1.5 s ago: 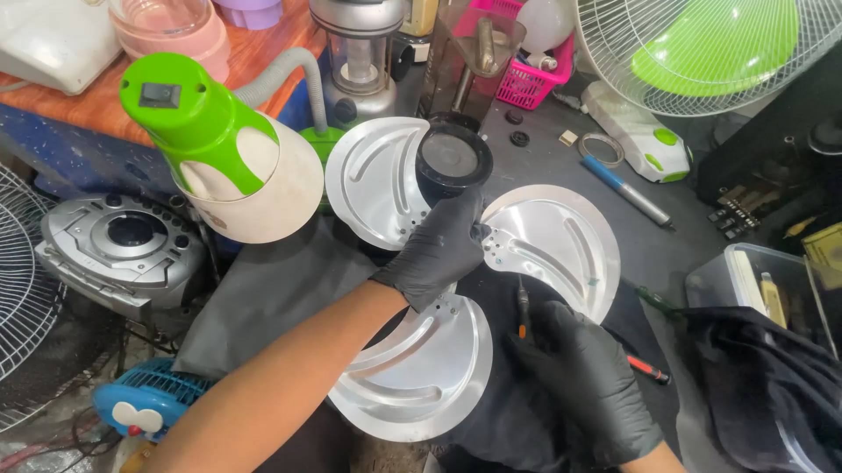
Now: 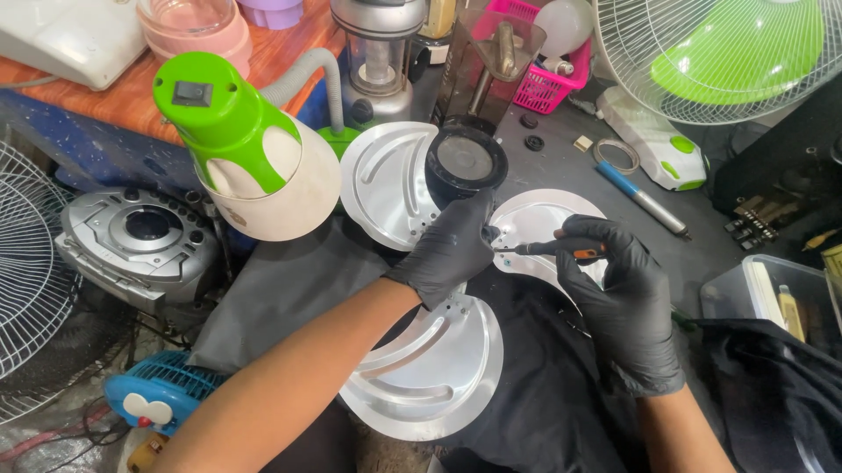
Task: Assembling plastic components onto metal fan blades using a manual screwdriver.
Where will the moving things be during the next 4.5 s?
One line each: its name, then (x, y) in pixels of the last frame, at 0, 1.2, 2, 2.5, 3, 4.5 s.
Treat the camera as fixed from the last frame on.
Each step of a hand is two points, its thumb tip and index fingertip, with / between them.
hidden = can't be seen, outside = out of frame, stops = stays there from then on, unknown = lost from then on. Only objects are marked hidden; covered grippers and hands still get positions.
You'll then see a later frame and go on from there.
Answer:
black and orange screwdriver: (563, 248) (529, 244) stops
left hand: (501, 228)/(492, 202) (498, 234)/(493, 209) (495, 234)/(492, 221) (494, 234)/(490, 223) (492, 233)/(491, 219) (489, 235)/(484, 227)
right hand: (557, 245)/(565, 229) (517, 262)/(504, 242) (514, 267)/(507, 249) (517, 255)/(513, 247) (510, 259)/(507, 239) (508, 251)/(505, 239)

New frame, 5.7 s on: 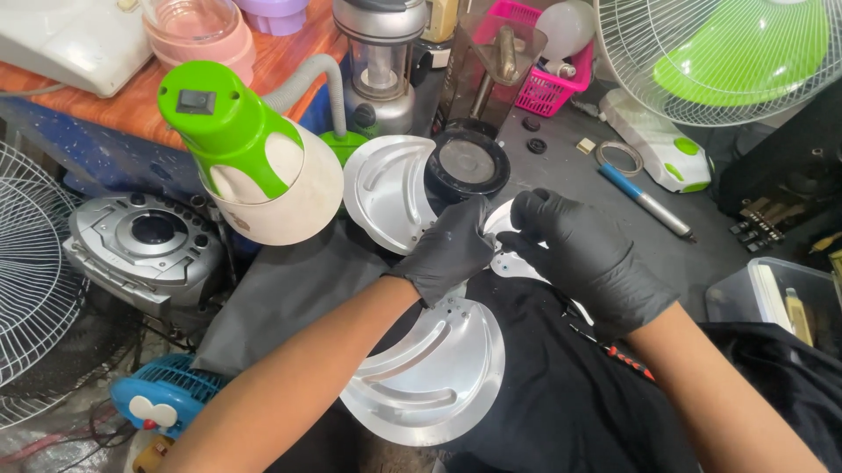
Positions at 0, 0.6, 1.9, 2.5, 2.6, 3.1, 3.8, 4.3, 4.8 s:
right hand: (504, 240)/(510, 227) (520, 250)/(512, 231) (512, 246)/(510, 218) (510, 233)/(507, 201) (507, 245)/(501, 213) (503, 243)/(503, 223) (496, 244)/(492, 224) (504, 245)/(498, 229) (511, 225)/(516, 237)

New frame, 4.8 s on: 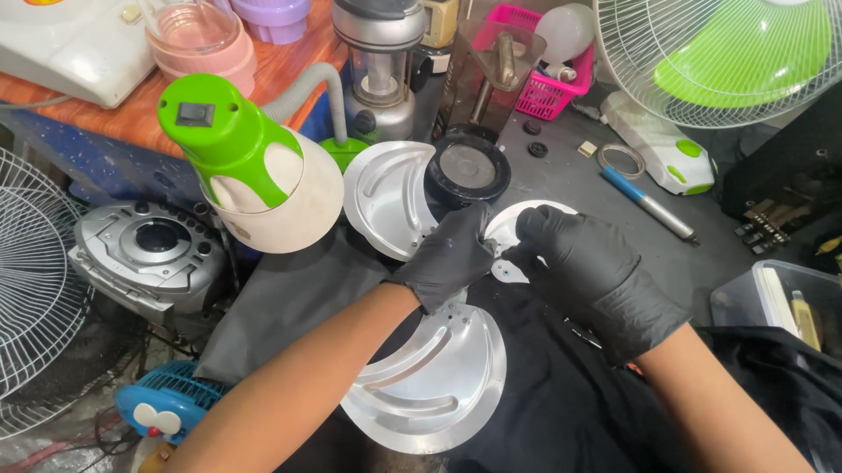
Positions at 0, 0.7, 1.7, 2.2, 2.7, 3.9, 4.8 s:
three-blade metal fan rotor: (457, 261) (455, 263) (456, 264) (454, 264) (456, 264) (459, 262) (444, 246)
black and orange screwdriver: hidden (519, 246) (519, 238) hidden hidden (518, 299) (530, 304)
left hand: (490, 240)/(487, 237) (489, 245)/(486, 237) (489, 243)/(485, 234) (489, 248)/(483, 242) (484, 243)/(484, 233) (496, 228)/(498, 221) (477, 200)/(466, 203)
right hand: (508, 232)/(513, 244) (508, 248)/(500, 242) (510, 243)/(509, 242) (479, 252)/(494, 252) (501, 240)/(516, 249) (521, 318)/(515, 301) (647, 275)/(631, 264)

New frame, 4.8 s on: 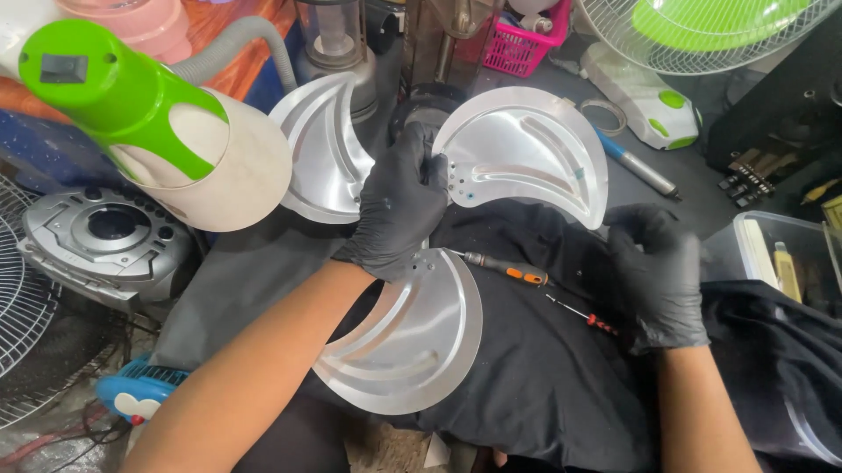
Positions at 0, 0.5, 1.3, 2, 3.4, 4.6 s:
three-blade metal fan rotor: (405, 210) (409, 211) (412, 211) (411, 211) (417, 218) (423, 218)
left hand: (438, 158)/(425, 161) (444, 163)/(445, 159) (444, 166)/(447, 153) (446, 164)/(446, 163) (453, 175)/(437, 182) (457, 178)/(456, 169)
right hand: (623, 230)/(606, 219) (549, 235)/(546, 205) (578, 277)/(570, 272) (571, 279)/(570, 266) (633, 217)/(666, 211) (485, 263)/(483, 217)

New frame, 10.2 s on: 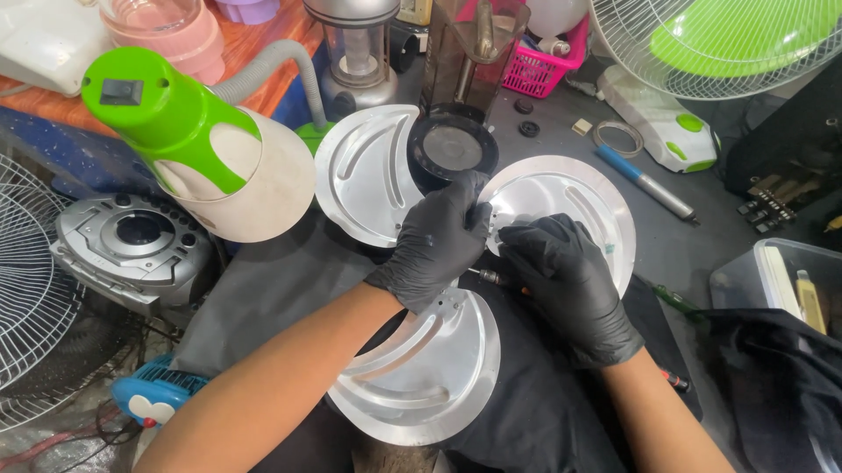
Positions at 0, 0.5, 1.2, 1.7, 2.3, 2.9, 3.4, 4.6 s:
black and orange screwdriver: (505, 282) (505, 282) (505, 282) (505, 282) (505, 282) (505, 282) (513, 283) (574, 235)
left hand: (490, 202)/(483, 200) (489, 204)/(483, 201) (489, 203)/(485, 201) (488, 206)/(485, 199) (491, 207)/(487, 205) (494, 207)/(490, 200) (472, 195)/(470, 188) (496, 229)/(484, 164)
right hand: (495, 280)/(508, 232) (493, 280)/(510, 234) (493, 268)/(506, 232) (494, 270)/(505, 230) (500, 256)/(505, 233) (498, 271)/(508, 230) (502, 302)/(505, 271) (566, 236)/(584, 224)

